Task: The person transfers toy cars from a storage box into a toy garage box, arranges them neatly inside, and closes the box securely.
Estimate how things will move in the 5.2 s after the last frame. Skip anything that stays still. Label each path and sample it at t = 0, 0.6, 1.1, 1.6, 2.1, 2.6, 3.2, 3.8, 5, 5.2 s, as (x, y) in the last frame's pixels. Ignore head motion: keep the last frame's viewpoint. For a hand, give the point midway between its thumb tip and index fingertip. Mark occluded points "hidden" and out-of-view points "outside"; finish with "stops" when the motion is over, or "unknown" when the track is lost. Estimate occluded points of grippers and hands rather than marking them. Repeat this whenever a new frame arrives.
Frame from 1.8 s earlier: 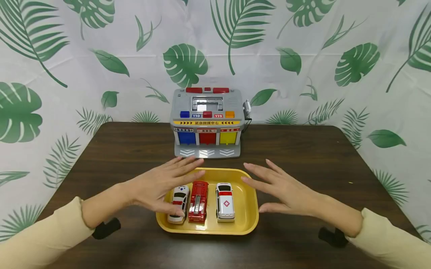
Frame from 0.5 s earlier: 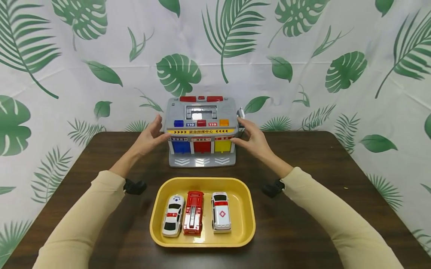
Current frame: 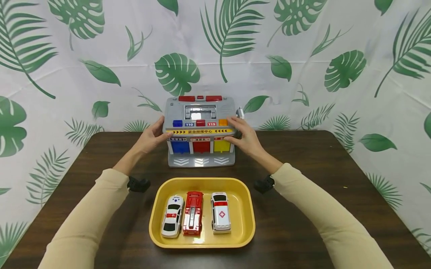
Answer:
white toy ambulance: (221, 211) (221, 211) (221, 211) (221, 211) (221, 211) (221, 211) (221, 211) (220, 209) (214, 203) (214, 200)
right hand: (228, 129) (228, 128) (228, 128) (238, 128) (241, 166) (232, 202) (224, 208) (220, 207) (218, 211) (219, 207)

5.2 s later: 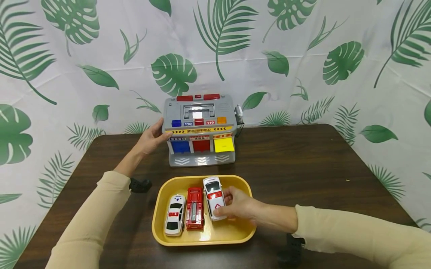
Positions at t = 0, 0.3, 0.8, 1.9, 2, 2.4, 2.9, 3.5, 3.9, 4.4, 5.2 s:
white toy ambulance: (215, 198) (215, 188) (249, 148) (234, 161) (232, 161) (228, 159) (227, 158) (225, 158) (225, 157) hidden hidden
right hand: (220, 205) (221, 192) (252, 154) (239, 161) (238, 161) (232, 157) (230, 153) (230, 154) (231, 154) (232, 150) (239, 137)

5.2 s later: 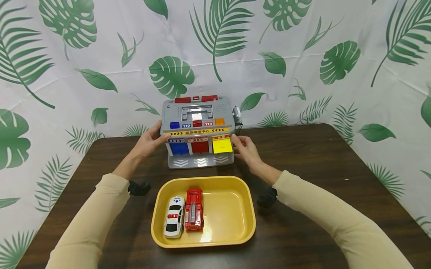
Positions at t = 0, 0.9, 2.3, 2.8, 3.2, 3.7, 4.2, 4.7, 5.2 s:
right hand: (237, 137) (228, 143) (229, 145) (229, 146) (229, 146) (230, 146) (239, 138) (245, 125) (231, 119)

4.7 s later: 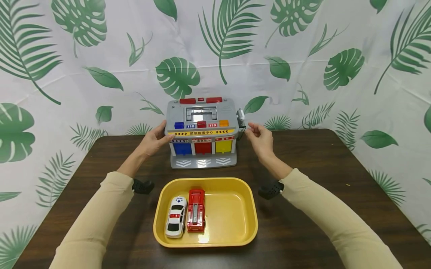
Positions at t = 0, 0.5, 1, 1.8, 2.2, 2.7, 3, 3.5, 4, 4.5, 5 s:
right hand: (249, 127) (236, 121) (216, 126) (205, 129) stops

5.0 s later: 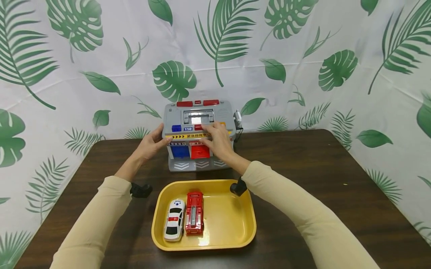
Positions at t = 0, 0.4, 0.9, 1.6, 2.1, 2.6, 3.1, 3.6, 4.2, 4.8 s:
red toy fire truck: (194, 213) (194, 213) (194, 213) (194, 213) (194, 213) (194, 212) (195, 211) (195, 211) (194, 208) (196, 204)
right hand: (202, 132) (204, 132) (209, 145) (206, 197) (202, 204) (199, 206) (198, 206) (198, 205) (197, 211) (201, 207)

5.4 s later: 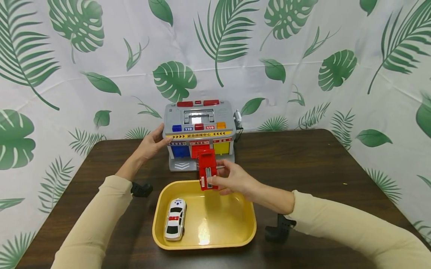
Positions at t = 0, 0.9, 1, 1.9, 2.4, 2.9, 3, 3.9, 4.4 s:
red toy fire truck: (208, 170) (230, 158) (230, 159) (217, 164) (212, 164) (208, 165) (208, 165) (205, 164) (202, 161)
right hand: (213, 172) (238, 159) (237, 160) (222, 162) (215, 161) (210, 162) (210, 162) (210, 162) (210, 158)

